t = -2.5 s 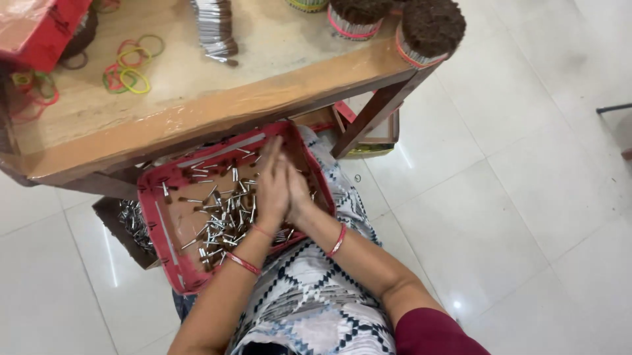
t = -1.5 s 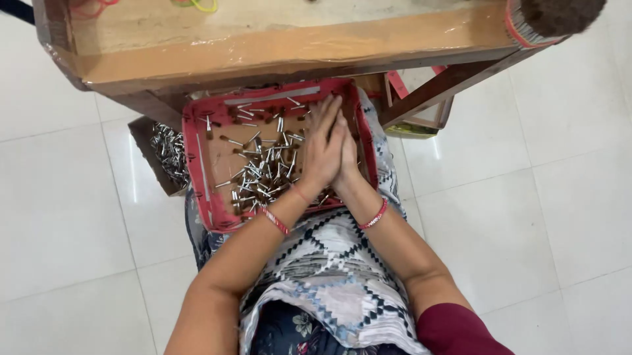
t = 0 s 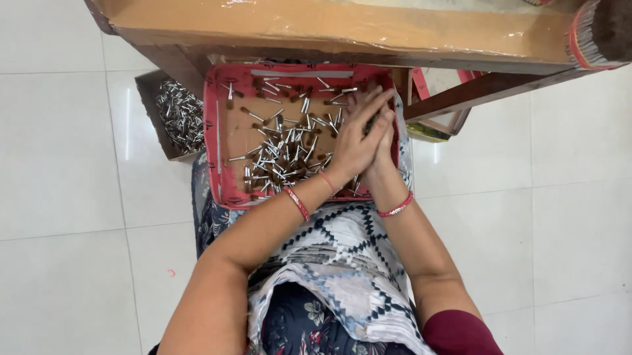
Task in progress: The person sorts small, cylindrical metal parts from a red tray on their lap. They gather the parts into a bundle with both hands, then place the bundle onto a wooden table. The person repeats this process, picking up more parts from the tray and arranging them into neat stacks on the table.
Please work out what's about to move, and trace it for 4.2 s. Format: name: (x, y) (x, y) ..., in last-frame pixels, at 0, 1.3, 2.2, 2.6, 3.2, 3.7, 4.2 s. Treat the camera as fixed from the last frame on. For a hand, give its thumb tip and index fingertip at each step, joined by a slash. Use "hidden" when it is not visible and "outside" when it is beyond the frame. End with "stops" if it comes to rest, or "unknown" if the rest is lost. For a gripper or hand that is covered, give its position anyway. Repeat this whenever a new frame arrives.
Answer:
bundle of small metal brush tips: (370, 124) hidden (360, 121) (357, 123) (342, 130) stops
left hand: (380, 110)/(387, 88) (389, 106)/(387, 81) (338, 142)/(337, 130) (322, 137)/(322, 130) (333, 128)/(331, 118) (339, 126)/(340, 115) (327, 149)/(323, 134)
right hand: (389, 111)/(374, 85) (394, 110)/(370, 80) (379, 104)/(367, 90) (374, 112)/(362, 96) (359, 113)/(340, 106) (360, 110)/(344, 112) (369, 110)/(349, 111)

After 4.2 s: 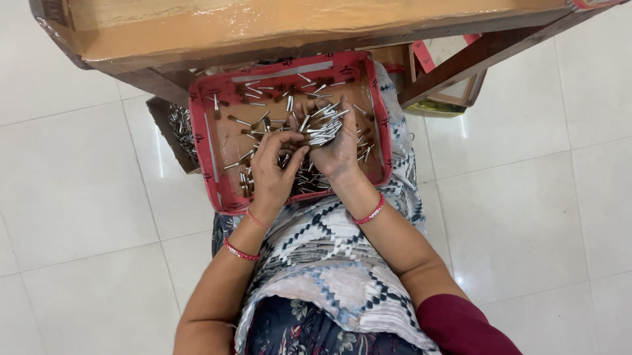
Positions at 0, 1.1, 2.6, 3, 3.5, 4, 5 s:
bundle of small metal brush tips: (324, 125) (318, 133) (318, 123) (311, 125) (315, 119) hidden hidden
left hand: (307, 150)/(298, 135) (320, 114)/(319, 96) (310, 136)/(300, 126) (289, 109)/(286, 86) (314, 110)/(314, 81) (338, 99)/(336, 70) (339, 84)/(337, 54)
right hand: (347, 99)/(324, 105) (327, 109)/(305, 104) (335, 102)/(314, 104) (326, 105)/(313, 107) (326, 107)/(306, 101) (345, 98)/(331, 73) (347, 85)/(335, 62)

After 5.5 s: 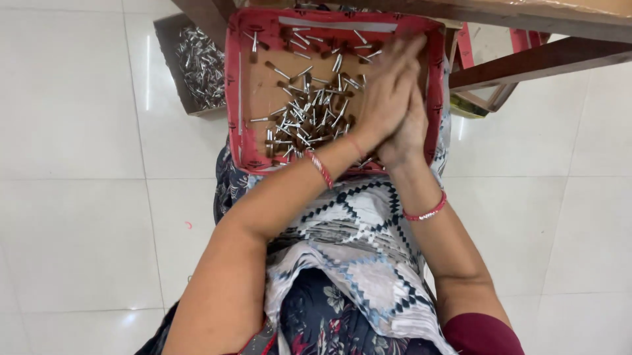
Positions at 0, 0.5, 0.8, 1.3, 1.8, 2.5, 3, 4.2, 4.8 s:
bundle of small metal brush tips: hidden hidden hidden hidden (420, 83) (417, 92) (405, 99) hidden (409, 86)
left hand: (420, 80)/(427, 46) (430, 80)/(435, 47) (414, 57)/(414, 29) (420, 74)/(423, 44) (420, 73)/(421, 43) (425, 94)/(439, 66) (416, 92)/(426, 67) (428, 95)/(440, 67) (413, 60)/(420, 31)
right hand: (423, 81)/(406, 54) (428, 82)/(412, 53) (422, 83)/(403, 60) (427, 84)/(409, 61) (436, 83)/(408, 59) (451, 94)/(432, 71) (441, 93)/(416, 69) (438, 87)/(411, 66) (450, 68)/(403, 50)

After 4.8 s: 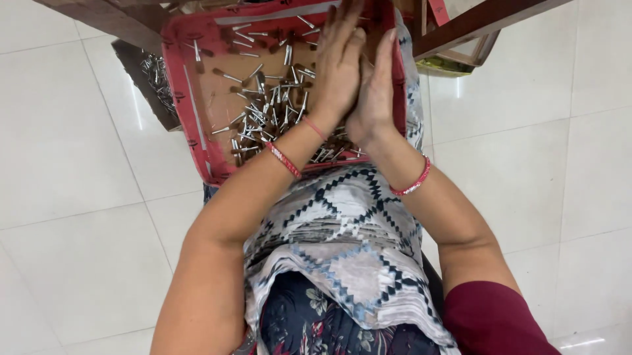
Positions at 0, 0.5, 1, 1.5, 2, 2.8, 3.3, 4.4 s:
bundle of small metal brush tips: (366, 67) (361, 63) (362, 70) (359, 78) (368, 77) (358, 84) hidden hidden
left hand: (364, 40)/(365, 8) (362, 39)/(366, 14) (364, 52)/(372, 22) (364, 62)/(366, 31) (368, 63)/(370, 31) (358, 101)/(357, 65) (259, 125)/(265, 114) (271, 137)/(272, 133)
right hand: (399, 41)/(355, 31) (395, 36)/(368, 22) (398, 48)/(373, 37) (391, 55)/(361, 40) (395, 54)/(354, 35) (382, 32)/(366, 17) (299, 94)/(299, 83) (324, 140)/(326, 135)

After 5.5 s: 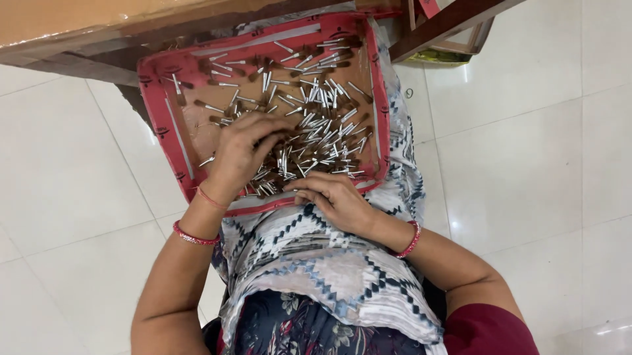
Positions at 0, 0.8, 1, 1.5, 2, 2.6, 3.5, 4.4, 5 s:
left hand: (280, 137)/(286, 125) (342, 122)/(326, 92) (303, 123)/(310, 116) (285, 176)/(290, 165) (259, 108)/(259, 80) (254, 117)/(252, 103) (279, 174)/(274, 169) (237, 129)/(231, 123) (249, 138)/(246, 124)
right hand: (306, 194)/(289, 187) (295, 215)/(315, 207) (312, 196)/(312, 179) (334, 143)/(331, 117) (353, 135)/(338, 124) (321, 150)/(312, 130) (326, 146)/(330, 139) (321, 119)/(323, 111) outside

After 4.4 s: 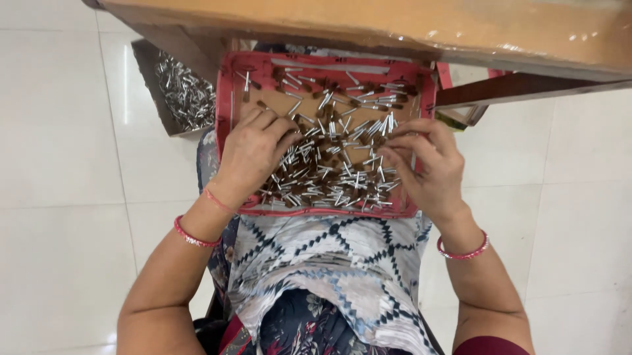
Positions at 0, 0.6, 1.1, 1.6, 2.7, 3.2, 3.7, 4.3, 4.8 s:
bundle of small metal brush tips: hidden outside outside outside outside outside (401, 110) (351, 128) hidden
left hand: (296, 136)/(292, 129) (305, 148)/(306, 135) (324, 129)/(328, 109) (314, 155)/(314, 144) (395, 39)/(411, 3) (458, 38)/outside (420, 115)/(429, 60) (328, 81)/(356, 76) (396, 113)/(403, 84)
right hand: (384, 152)/(391, 146) outside outside outside outside outside (391, 102)/(390, 77) (374, 112)/(355, 99) (399, 117)/(384, 86)

